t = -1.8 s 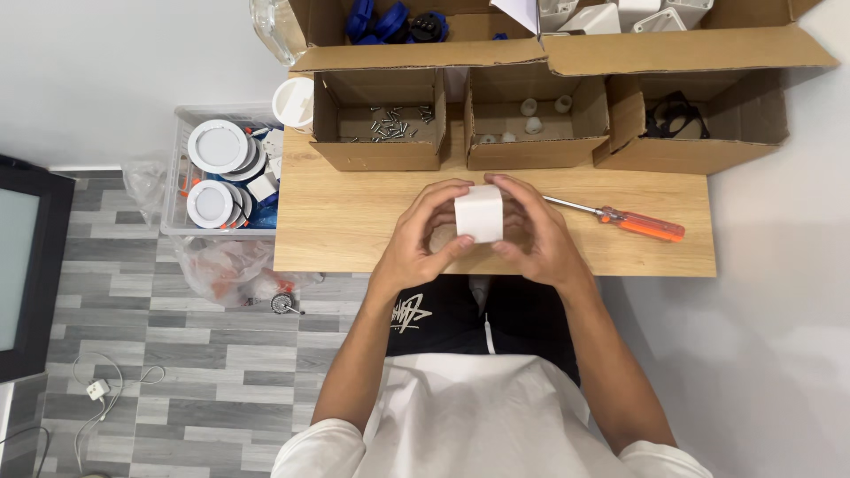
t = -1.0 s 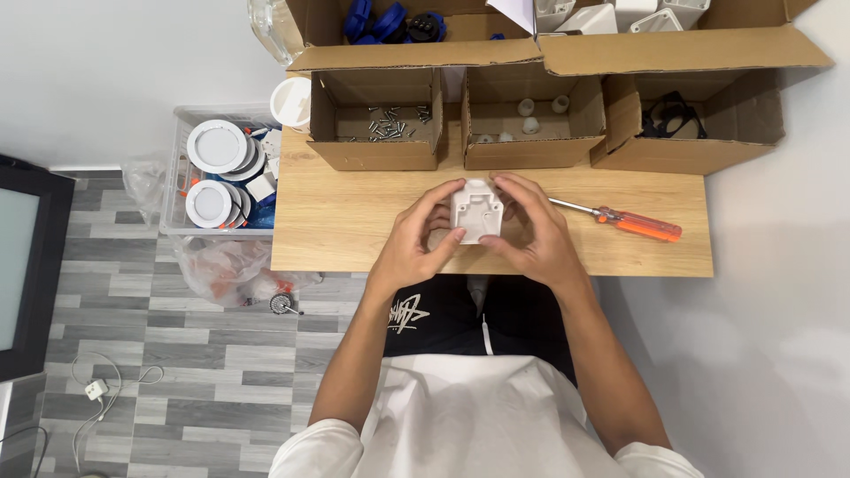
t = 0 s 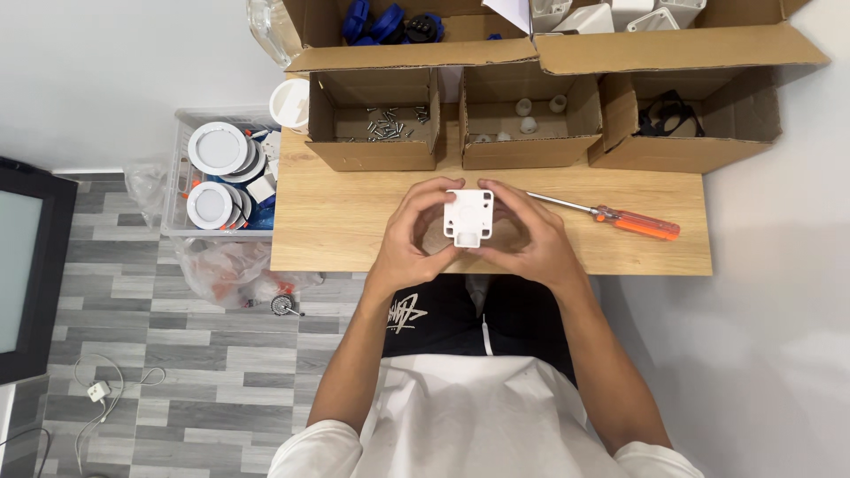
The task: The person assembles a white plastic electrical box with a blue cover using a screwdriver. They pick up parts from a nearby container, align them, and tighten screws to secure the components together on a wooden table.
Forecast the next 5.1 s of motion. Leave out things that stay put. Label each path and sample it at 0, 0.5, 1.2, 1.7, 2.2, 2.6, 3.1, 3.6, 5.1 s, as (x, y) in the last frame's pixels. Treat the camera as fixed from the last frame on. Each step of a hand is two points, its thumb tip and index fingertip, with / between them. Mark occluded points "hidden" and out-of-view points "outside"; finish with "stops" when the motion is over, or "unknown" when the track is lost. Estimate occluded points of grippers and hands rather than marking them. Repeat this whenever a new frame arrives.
white plastic housing: (467, 216) (473, 213) (474, 218) (471, 207) (483, 201) outside (729, 1) hidden hidden
left hand: (474, 252)/(460, 203) (482, 252)/(469, 188) (480, 257)/(470, 192) (477, 246)/(470, 194) (477, 239)/(469, 190) (453, 223)/(465, 201) (452, 221)/(464, 201) (420, 226)/(426, 221) (261, 187)/(229, 173)
right hand: (473, 258)/(492, 186) (477, 249)/(483, 211) (476, 252)/(497, 193) (491, 250)/(492, 182) (487, 235)/(498, 178) outside outside (492, 253)/(478, 218) (435, 294)/(438, 262)

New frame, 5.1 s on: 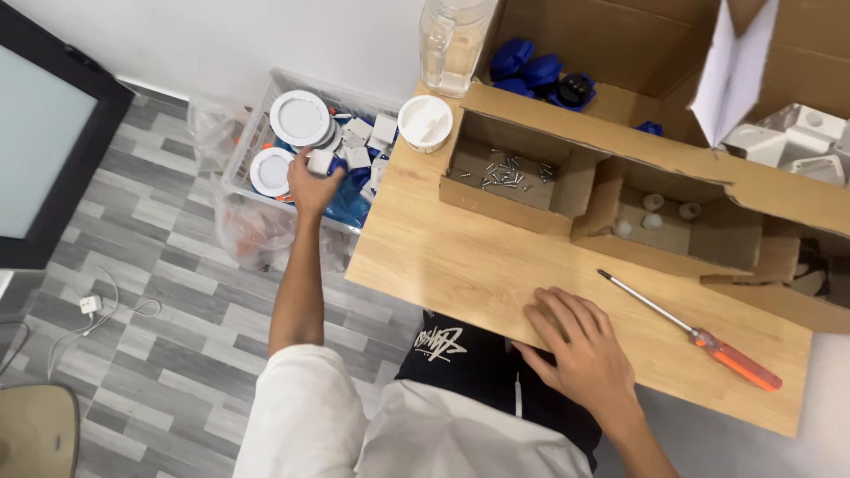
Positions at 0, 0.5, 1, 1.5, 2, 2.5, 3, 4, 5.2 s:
white electrical box with blue cover: (323, 163) (410, 220) (558, 324) (560, 323) (564, 315) (562, 314) (567, 330) (562, 317) (560, 314)
small white threaded cap: hidden hidden (548, 285) (550, 286) (552, 283) (553, 282) (562, 293) (602, 249) (608, 216)
left hand: (343, 172)/(314, 147) (430, 272)/(412, 204) (551, 373)/(573, 301) (570, 326)/(589, 310) (581, 365)/(590, 293) (575, 363)/(576, 301) (569, 336)/(611, 323) (651, 328)/(666, 294) (646, 277)/(679, 250)
right hand: (517, 346)/(532, 316) (541, 360)/(548, 324) (551, 370)/(581, 302) (557, 361)/(587, 298) (560, 357)/(590, 299) (557, 357)/(585, 296) stops

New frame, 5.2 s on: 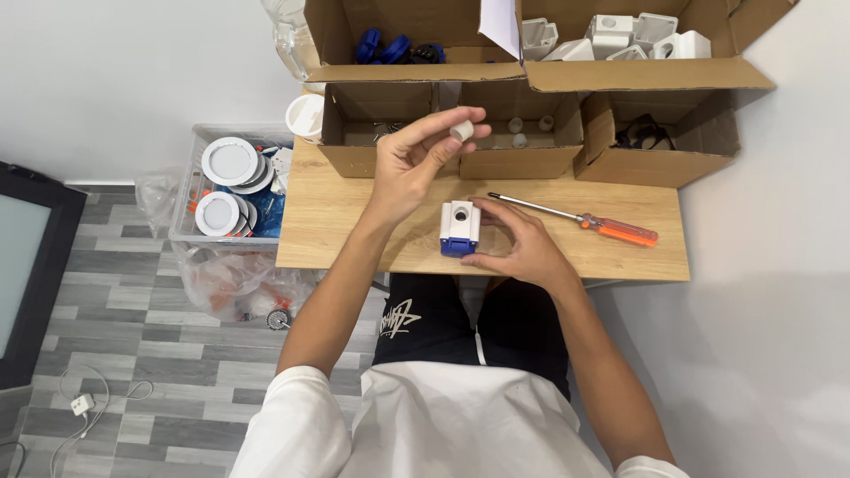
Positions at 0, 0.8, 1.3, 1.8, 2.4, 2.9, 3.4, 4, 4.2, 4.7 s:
orange-handled screwdriver: (578, 218) (578, 218) (578, 218) (577, 222) (611, 240) (583, 255) (578, 254) stops
left hand: (467, 146)/(477, 115) (495, 143)/(473, 131) (491, 143)/(490, 144) (451, 267)/(485, 221) (482, 250)/(468, 206) stops
right hand: (468, 270)/(476, 208) (469, 271)/(475, 208) (470, 269)/(476, 206) (591, 247)/(617, 210) (659, 256)/(668, 252) (632, 267)/(642, 264) (625, 258)/(631, 262) (608, 267)/(604, 270) (608, 275)/(608, 260) (626, 260)/(605, 253)

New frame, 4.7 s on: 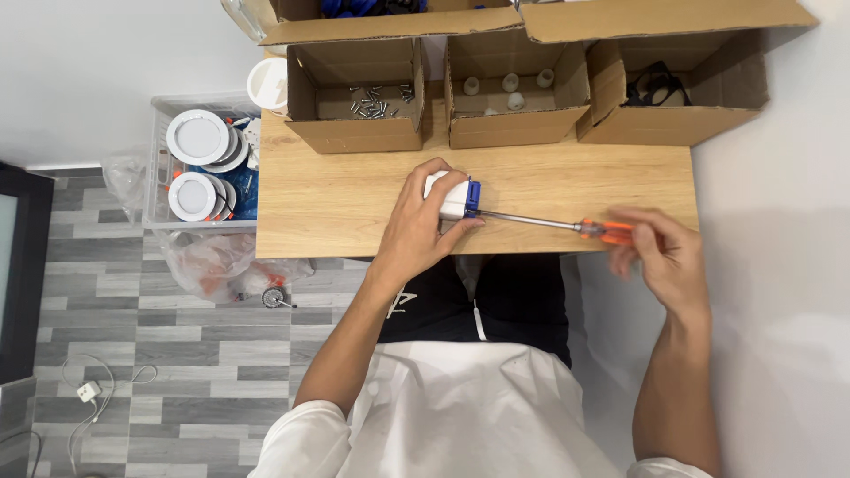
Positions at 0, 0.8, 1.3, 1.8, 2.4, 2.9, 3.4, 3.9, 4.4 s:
right hand: (640, 230)/(616, 221) (630, 223)/(619, 238) (613, 256)/(624, 216) (636, 239)/(644, 224) (633, 234)/(630, 231) (638, 221)/(614, 242) (621, 256)/(645, 232) (628, 249)/(634, 237) (640, 231)/(624, 249)

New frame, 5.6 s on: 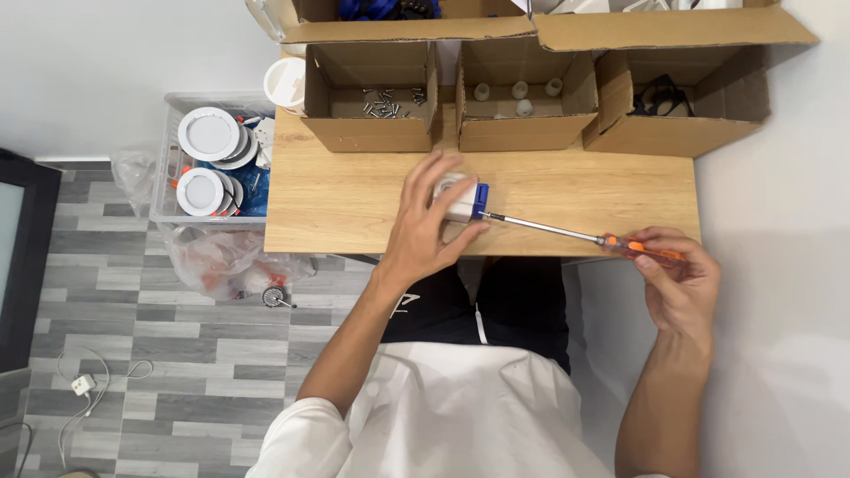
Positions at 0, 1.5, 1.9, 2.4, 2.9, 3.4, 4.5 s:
left hand: (491, 230)/(478, 185) (487, 227)/(477, 179) (483, 230)/(484, 199) stops
right hand: (641, 267)/(652, 257) (653, 277)/(666, 262) (683, 262)/(684, 258) (657, 249)/(657, 246) (639, 247)/(632, 252) (623, 267)/(639, 239) (636, 252)/(632, 244)

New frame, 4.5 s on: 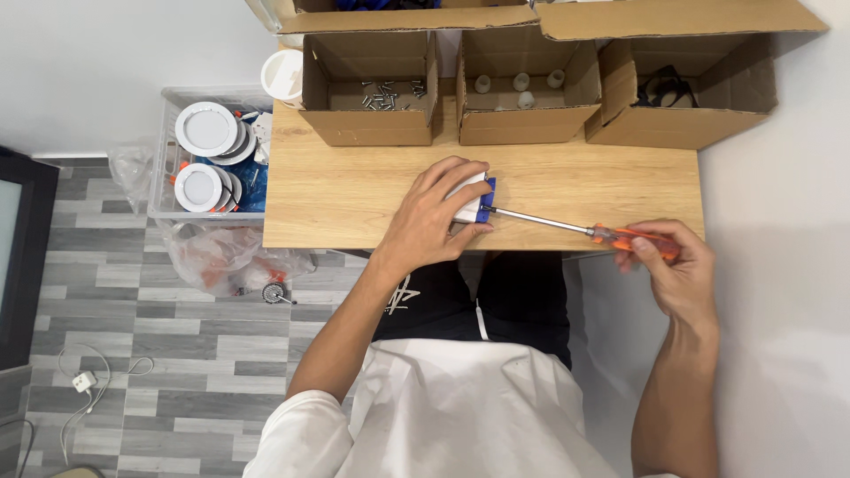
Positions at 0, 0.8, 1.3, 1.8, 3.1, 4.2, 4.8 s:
orange-handled screwdriver: (590, 231) (590, 229) (589, 233) (592, 228) (589, 234) (574, 244) (569, 256)
small metal screw: (485, 208) (486, 207) (485, 208) (486, 209) (485, 209) (479, 211) (418, 188)
left hand: (495, 232)/(492, 196) (496, 231)/(493, 195) (495, 230)/(492, 196) (496, 230)/(493, 197) (496, 231)/(493, 195) (445, 221)/(467, 180) (442, 198)/(428, 178)
right hand: (638, 247)/(635, 239) (636, 247)/(636, 237) (637, 242)/(628, 243) (620, 267)/(640, 230) (648, 240)/(631, 240) (605, 280)/(625, 272) (600, 292)/(617, 283)

